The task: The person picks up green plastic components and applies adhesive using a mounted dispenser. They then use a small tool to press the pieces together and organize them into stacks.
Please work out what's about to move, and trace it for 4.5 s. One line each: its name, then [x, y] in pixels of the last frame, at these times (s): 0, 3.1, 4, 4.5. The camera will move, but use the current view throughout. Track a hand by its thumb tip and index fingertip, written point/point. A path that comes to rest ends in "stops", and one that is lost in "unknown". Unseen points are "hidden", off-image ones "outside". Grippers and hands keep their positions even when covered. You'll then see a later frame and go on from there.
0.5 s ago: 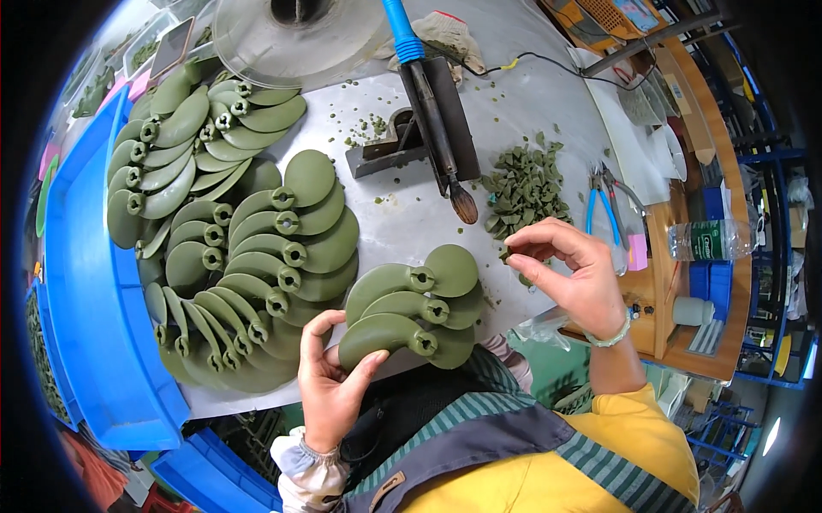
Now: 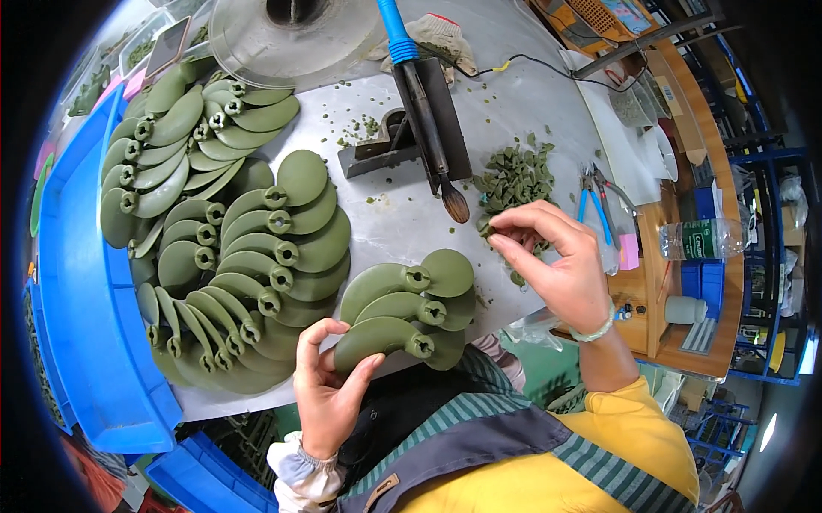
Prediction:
small green plastic piece: [488, 232] hidden [423, 255] [420, 265]

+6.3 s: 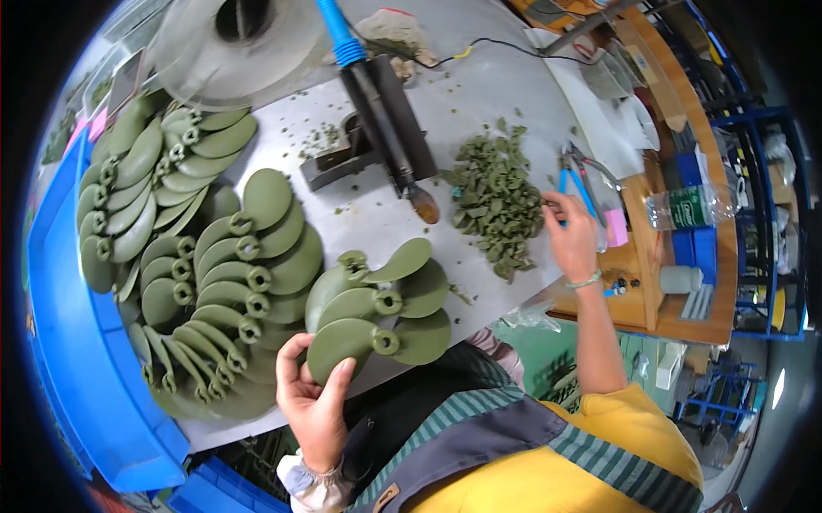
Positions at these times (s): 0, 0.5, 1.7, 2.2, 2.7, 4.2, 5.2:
bunch of green propellers: [380, 305] [375, 304] [362, 293] [362, 293] [361, 294] [358, 296] [350, 300]
small green plastic piece: [352, 259] [348, 253] [331, 240] [332, 239] [332, 239] [326, 243] [302, 252]
small green plastic piece: [543, 203] [543, 204] [425, 208] hidden hidden [386, 272] [361, 279]
left hand: [348, 363]/[310, 334] [348, 362]/[310, 334] [348, 363]/[307, 333] [349, 361]/[307, 332] [349, 361]/[307, 332] [344, 365]/[302, 338] [325, 370]/[288, 343]
right hand: [547, 209]/[548, 197] [550, 210]/[546, 195] [444, 216]/[444, 200] unknown

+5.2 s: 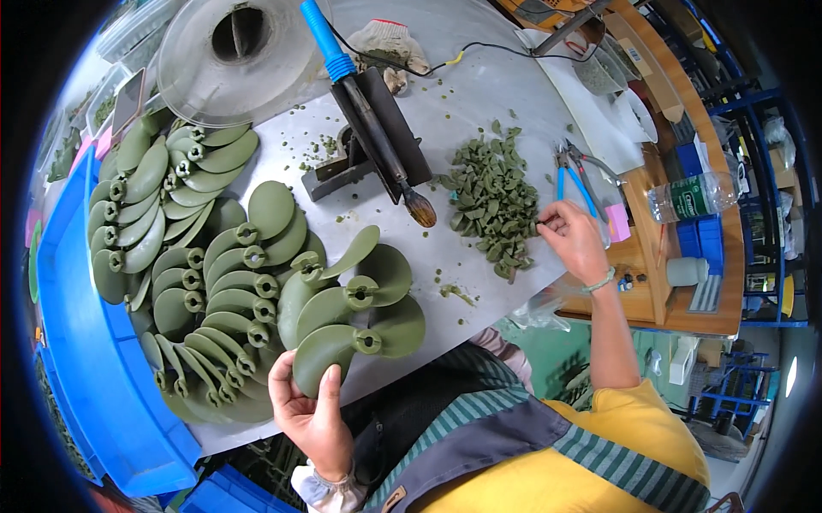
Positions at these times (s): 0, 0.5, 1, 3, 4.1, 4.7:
bunch of green propellers: [352, 305] [348, 298] [346, 294] hidden hidden [352, 330]
small green plastic piece: [304, 260] [305, 254] [304, 249] hidden hidden [293, 283]
small green plastic piece: [362, 285] [362, 274] [363, 267] hidden hidden [363, 321]
small green plastic piece: [537, 223] [539, 216] [447, 223] [416, 212] [365, 311] [369, 375]
right hand: [542, 229]/[542, 218] [543, 222]/[544, 213] [461, 232]/[459, 214] [434, 219]/[433, 202] [385, 314]/[373, 296] [465, 286]/[465, 279]

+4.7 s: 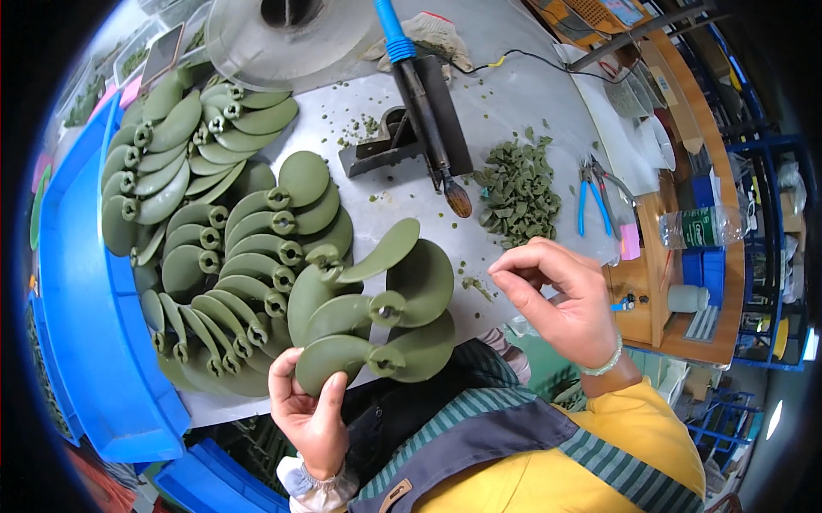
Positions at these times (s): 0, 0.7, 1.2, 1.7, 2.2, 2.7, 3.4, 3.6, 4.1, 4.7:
bunch of green propellers: [375, 310] [373, 341] [376, 356] [378, 361] [377, 362] [427, 384] [410, 384] [392, 377] [369, 333] [391, 331]
small green plastic piece: [321, 255] [304, 309] hidden hidden hidden hidden hidden hidden hidden hidden
small green plastic piece: [388, 303] [382, 374] [392, 397] [396, 402] [404, 391] hidden hidden hidden hidden hidden
small green plastic piece: [387, 358] [378, 409] [381, 424] [382, 427] [384, 420] hidden hidden hidden hidden hidden
left hand: [340, 374]/[297, 345] [324, 406]/[279, 382] [314, 414]/[269, 391] [319, 416]/[276, 393] [323, 412]/[288, 386] [371, 411]/[362, 364] [365, 361]/[342, 295] [325, 346]/[311, 283] [353, 407]/[296, 339] [360, 396]/[334, 345]
right hand: [502, 278]/[503, 271] [468, 312]/[452, 321] [460, 307]/[445, 308] [458, 328]/[438, 322] [479, 317]/[450, 309] [442, 349]/[415, 337] [386, 354]/[388, 346] [387, 332]/[375, 328] [410, 278]/[393, 278] [435, 292]/[415, 295]

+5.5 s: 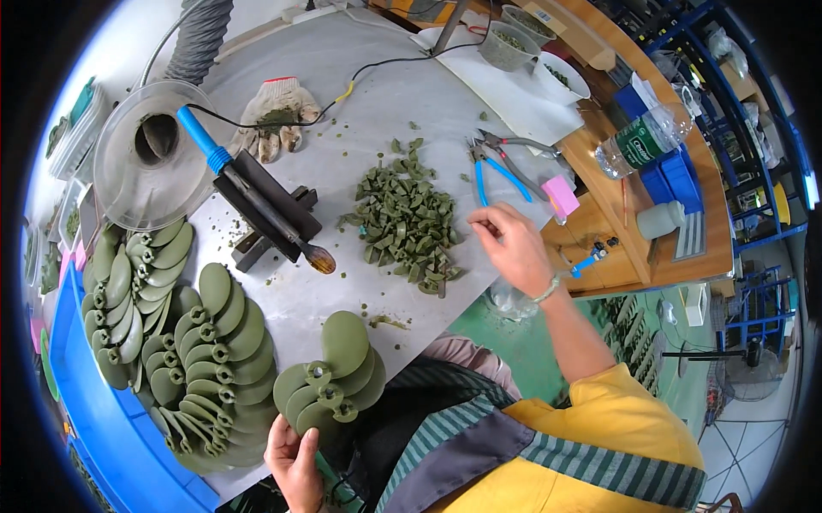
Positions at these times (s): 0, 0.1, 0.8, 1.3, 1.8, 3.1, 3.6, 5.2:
bunch of green propellers: [330, 381] [328, 382] [317, 357] [316, 357] [311, 355] [297, 344] stops
green two-blade propeller: [344, 410] [342, 412] [330, 388] [328, 389] [322, 385] [302, 379] stops
small green plastic piece: hidden hidden hidden hidden [478, 252] [456, 258] [410, 397] [352, 344]
thin metal blade tool: hidden hidden hidden hidden [477, 203] [489, 263] [443, 389] [446, 310]
left hand: [313, 433]/[289, 403] [312, 433]/[289, 405] [310, 415]/[288, 390] [313, 416]/[291, 389] [307, 410]/[283, 384] [282, 429]/[247, 412] [407, 407]/[395, 387] [318, 409]/[270, 398]
right hand: [476, 225]/[477, 218] [466, 247]/[467, 239] [460, 267]/[455, 231] [463, 236]/[465, 212] [497, 209]/[493, 184] [466, 270]/[466, 254] [434, 395]/[407, 389] [466, 291]/[438, 302]

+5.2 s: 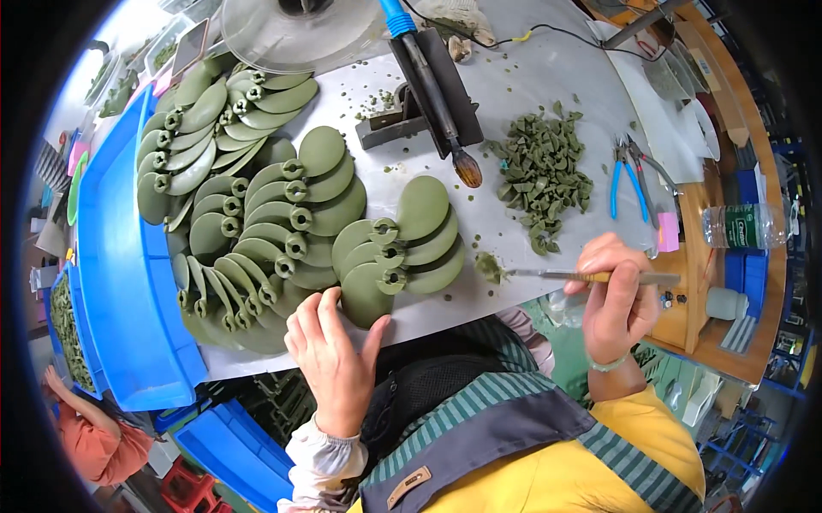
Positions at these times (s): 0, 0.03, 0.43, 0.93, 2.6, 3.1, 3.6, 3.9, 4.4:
green two-blade propeller: [392, 281] [392, 281] [408, 300] [443, 313] [465, 281] [467, 282] [468, 282] [468, 282] [468, 316]
small green plastic piece: [488, 267] [488, 260] [483, 181] [464, 172] [462, 170] [469, 261] [470, 265] [470, 268] [472, 309]
thin metal blade tool: [593, 276] [593, 268] [573, 167] [544, 147] [546, 151] [558, 224] [548, 229] [551, 239] [570, 300]
left hand: [374, 322]/[332, 290] [374, 322]/[333, 290] [357, 335]/[347, 315] [385, 324]/[389, 303] [412, 320]/[409, 303] [415, 322]/[409, 304] unknown
right hand: [622, 267]/[587, 265] [625, 258]/[590, 257] [574, 146]/[558, 155] [533, 129]/[528, 139] [532, 138]/[525, 139] [552, 199]/[541, 222] [531, 216]/[527, 228] [532, 229]/[530, 235] [527, 316]/[537, 299]

